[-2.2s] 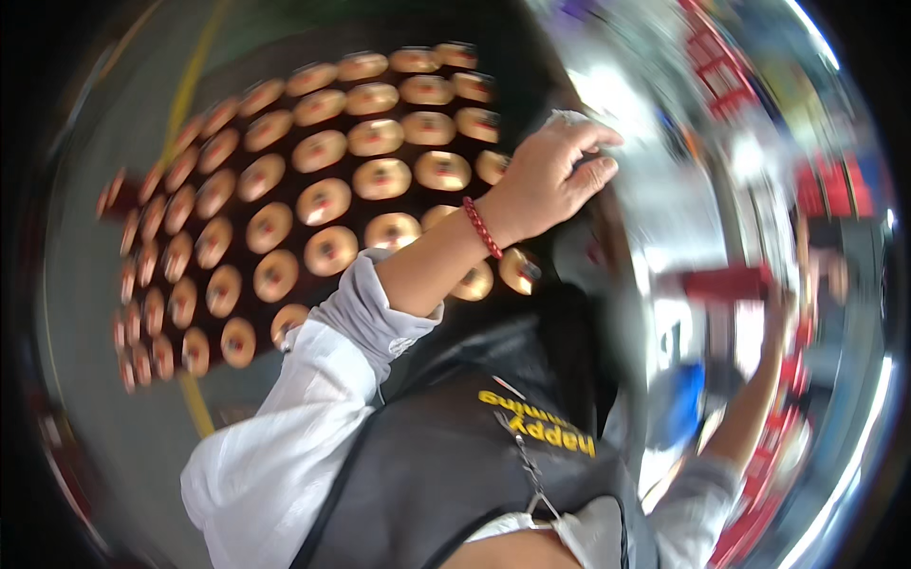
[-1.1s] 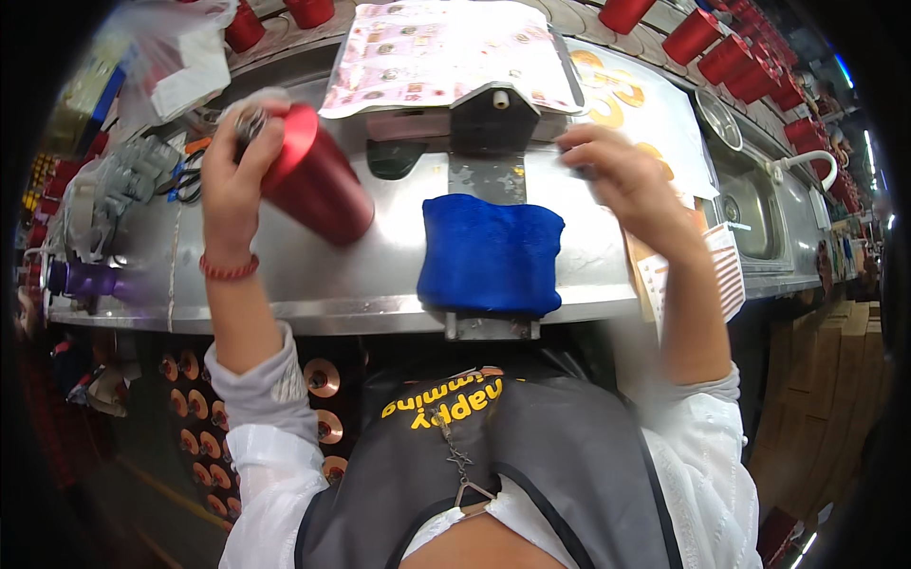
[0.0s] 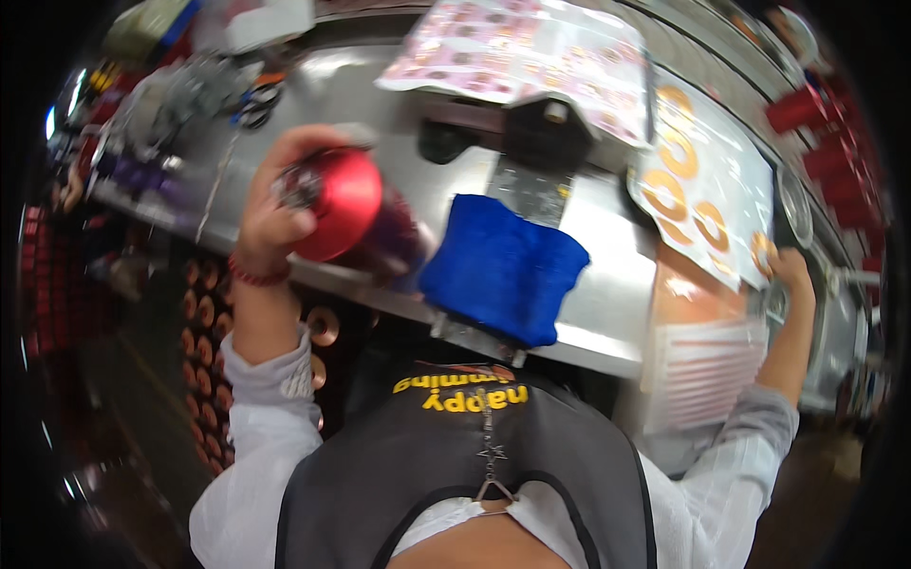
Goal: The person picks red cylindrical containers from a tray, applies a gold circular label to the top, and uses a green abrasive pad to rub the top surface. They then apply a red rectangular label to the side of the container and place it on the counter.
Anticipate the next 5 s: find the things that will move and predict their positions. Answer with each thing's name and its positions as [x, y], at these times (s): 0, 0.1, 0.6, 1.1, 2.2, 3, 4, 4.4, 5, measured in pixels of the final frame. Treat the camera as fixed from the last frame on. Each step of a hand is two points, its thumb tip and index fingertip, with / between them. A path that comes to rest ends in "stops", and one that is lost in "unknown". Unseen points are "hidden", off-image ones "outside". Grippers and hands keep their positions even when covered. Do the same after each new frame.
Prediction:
red cylindrical bottle: [359, 211] [350, 215] [367, 222] [336, 221] [352, 219] [357, 210] [358, 206] [339, 205] [359, 187]
gold ring label: [763, 255] [771, 260] [634, 127] [351, 184] [354, 201] [353, 198] [353, 195] [335, 196] [361, 181]
left hand: [301, 217]/[347, 142] [317, 217]/[351, 132] [366, 261]/[331, 161] [333, 244]/[327, 186] [315, 216]/[328, 154] [321, 212]/[335, 147] [330, 204]/[335, 146] [328, 223]/[272, 173] [397, 253]/[354, 209]
right hand: [769, 256]/[776, 263] [777, 258]/[784, 264] [655, 112]/[635, 107] [368, 189]/[377, 177] [389, 200]/[416, 157] [385, 199]/[412, 148] [384, 190]/[408, 148] [367, 203]/[403, 148] [366, 199]/[403, 151]

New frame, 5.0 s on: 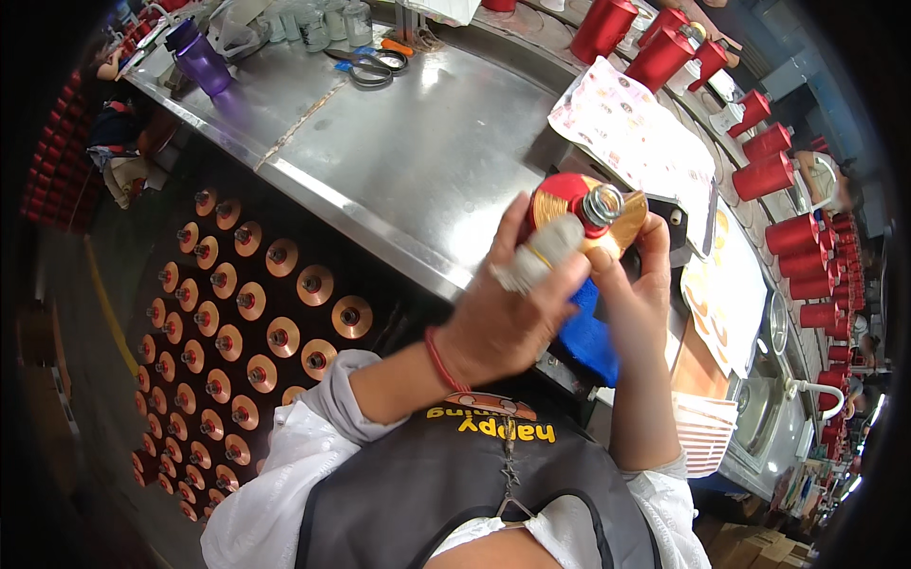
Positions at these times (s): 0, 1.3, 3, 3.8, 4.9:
red cylindrical bottle: [572, 230] [577, 236] [591, 243] [582, 245] [559, 235]
gold ring label: [588, 230] [587, 230] [599, 236] [589, 231] [569, 223]
left hand: [563, 298]/[590, 257] [559, 276]/[540, 210] [599, 309]/[584, 237] [580, 297]/[599, 297] [521, 212]/[540, 164]
right hand: [587, 248]/[613, 220] [610, 246]/[618, 225] [620, 247]/[622, 209] [629, 232]/[627, 223] [623, 241]/[610, 208]

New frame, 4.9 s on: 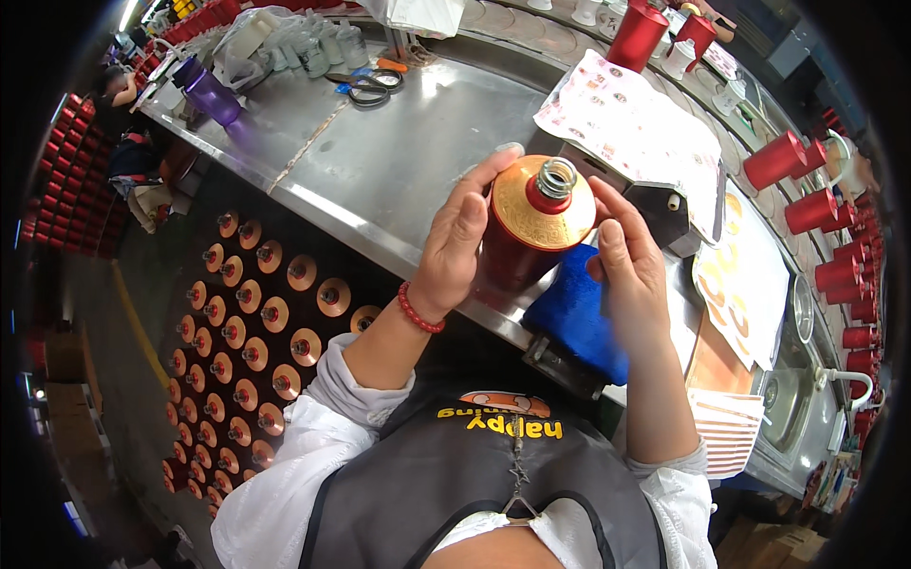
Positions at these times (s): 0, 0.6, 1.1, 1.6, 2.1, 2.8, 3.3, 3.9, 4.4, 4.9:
red cylindrical bottle: [534, 220] [536, 220] [537, 223] [541, 219] [539, 216] [539, 216] [547, 222] stops
gold ring label: [542, 208] [542, 208] [543, 210] [544, 208] [544, 210] [543, 215] [551, 221] stops
green scraper pad: hidden hidden hidden hidden [595, 232] [608, 221] [615, 198] [620, 177] [605, 168] [587, 173]
left hand: [486, 200]/[510, 156] [540, 215]/[526, 151] [542, 215]/[526, 154] [541, 272]/[563, 258] [568, 270]/[504, 142] [554, 277]/[514, 154] [557, 278]/[530, 163] [549, 269]/[545, 168] [559, 265]/[544, 176] [553, 263]/[526, 160]
right hand: [600, 220]/[589, 191] [574, 219]/[576, 189] [567, 218]/[575, 192] [594, 218]/[574, 193] [610, 236]/[610, 230] [614, 178]/[623, 177] [598, 159]/[609, 164] [604, 142]/[611, 137] [586, 139]/[593, 139] [576, 143]/[585, 143]

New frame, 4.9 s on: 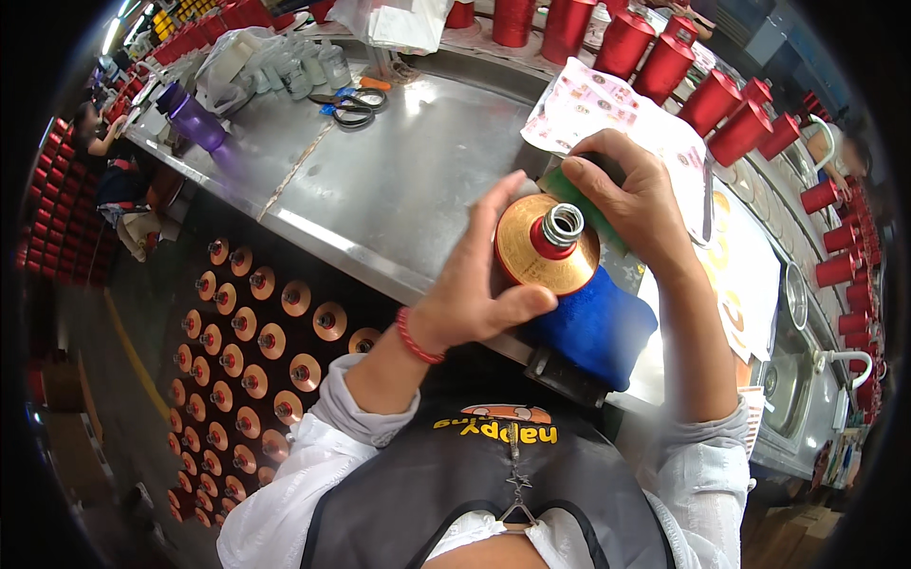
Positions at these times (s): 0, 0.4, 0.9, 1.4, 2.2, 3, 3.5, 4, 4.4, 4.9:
red cylindrical bottle: [545, 250] [547, 252] [539, 245] [544, 253] [544, 248] [532, 275] [546, 259] [551, 261] [547, 241] [546, 248]
gold ring label: [548, 248] [552, 250] [545, 243] [553, 250] [557, 243] [571, 244] [555, 244] [561, 258] [554, 229] [565, 181]
green scraper pad: [581, 192] [581, 191] [568, 186] [571, 180] [536, 161] [610, 174] [596, 195] [602, 179] [564, 270] [662, 322]
left hand: [553, 289]/[519, 182] [559, 289]/[539, 198] [557, 281]/[517, 187] [548, 282]/[542, 199] [551, 279]/[555, 197] [550, 285]/[556, 193] [558, 328]/[550, 279] [557, 326]/[540, 205] [576, 296]/[508, 199] [582, 261]/[526, 155]
right hand: [569, 163]/[577, 161] [556, 154]/[564, 147] [552, 157]/[559, 147] [543, 152]/[550, 145] [495, 168]/[504, 157] [596, 150]/[599, 158] [584, 169]/[595, 168] [587, 175]/[603, 160] [574, 307]/[583, 287] [660, 308]/[666, 280]

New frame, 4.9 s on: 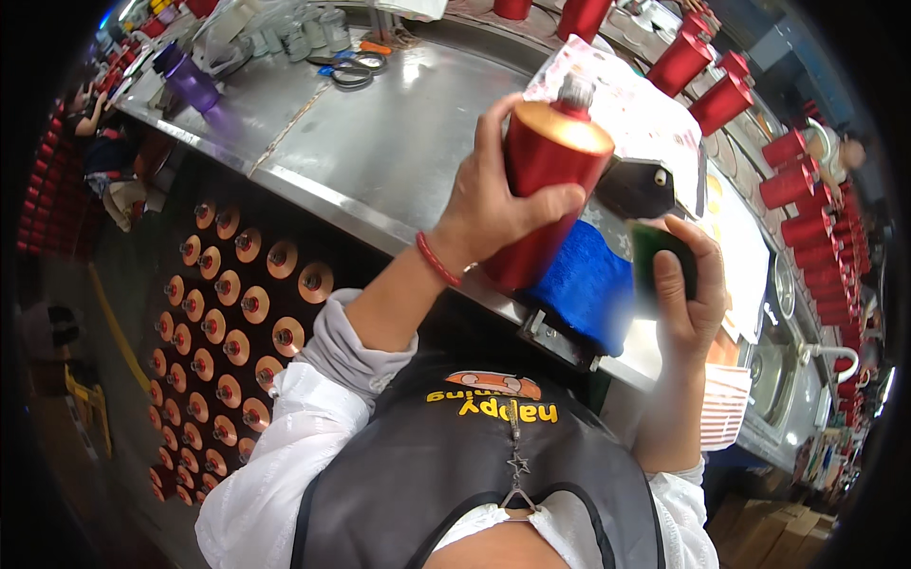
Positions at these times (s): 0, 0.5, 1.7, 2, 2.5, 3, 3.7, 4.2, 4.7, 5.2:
red cylindrical bottle: [544, 192] [619, 260] [620, 237] [622, 239] [621, 247] [621, 250] [634, 246] stops
gold ring label: [564, 129] [655, 182] [639, 194] [642, 185] hidden hidden hidden hidden hidden hidden
green scraper pad: [658, 267] hidden hidden hidden [798, 256] [692, 229] [688, 241] hidden hidden hidden
printed rectangular label: hidden hidden [656, 109] [668, 97] [728, 220] [641, 263] [650, 249] stops
left hand: [580, 204]/[525, 105] [657, 206]/[639, 219] [629, 220]/[601, 192] [630, 213]/[609, 187] [576, 319]/[610, 222] [588, 325]/[596, 224] [626, 287]/[647, 217] [632, 276]/[650, 206] [632, 273]/[648, 201] [618, 290]/[648, 210]
right hand: [655, 254]/[661, 226] [670, 303]/[670, 271] [648, 91]/[655, 88] [672, 86]/[681, 86] [763, 224]/[770, 225] [661, 212]/[670, 217] [646, 251]/[665, 214] [641, 246]/[661, 205] [639, 249]/[655, 207] [638, 269]/[660, 219]

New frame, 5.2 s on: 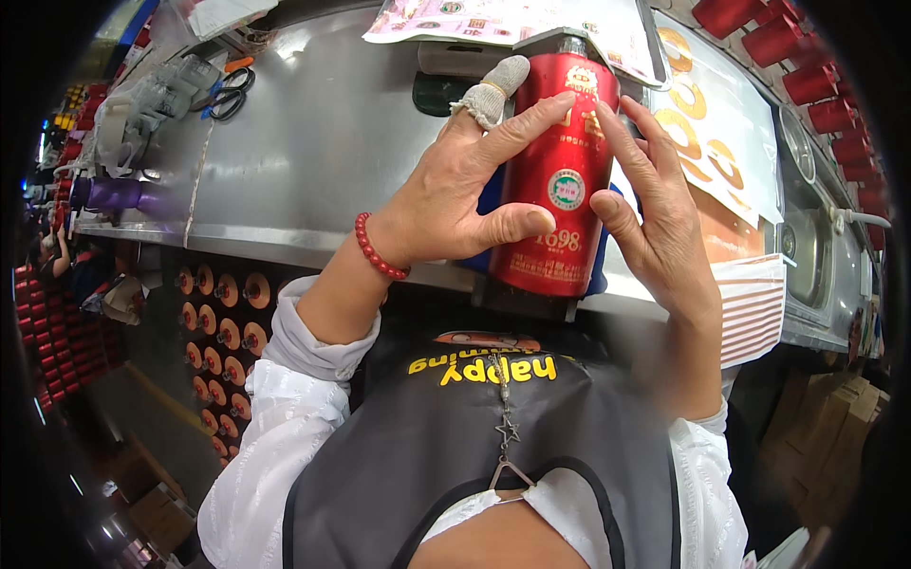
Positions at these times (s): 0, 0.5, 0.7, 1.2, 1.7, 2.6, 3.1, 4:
green scraper pad: hidden hidden [677, 177] [591, 38] [550, 154] [619, 169] [582, 245] [604, 205]
dark green scraper pad: [436, 94] [436, 94] [436, 94] [436, 94] [456, 96] [457, 128] [508, 207] [530, 170]
right hand: [585, 196]/[598, 113] [572, 253]/[601, 125] [578, 244]/[612, 124] [606, 51]/[605, 38] [583, 163]/[580, 154] [627, 150]/[634, 122] [588, 226]/[600, 190] [617, 182]/[620, 155]

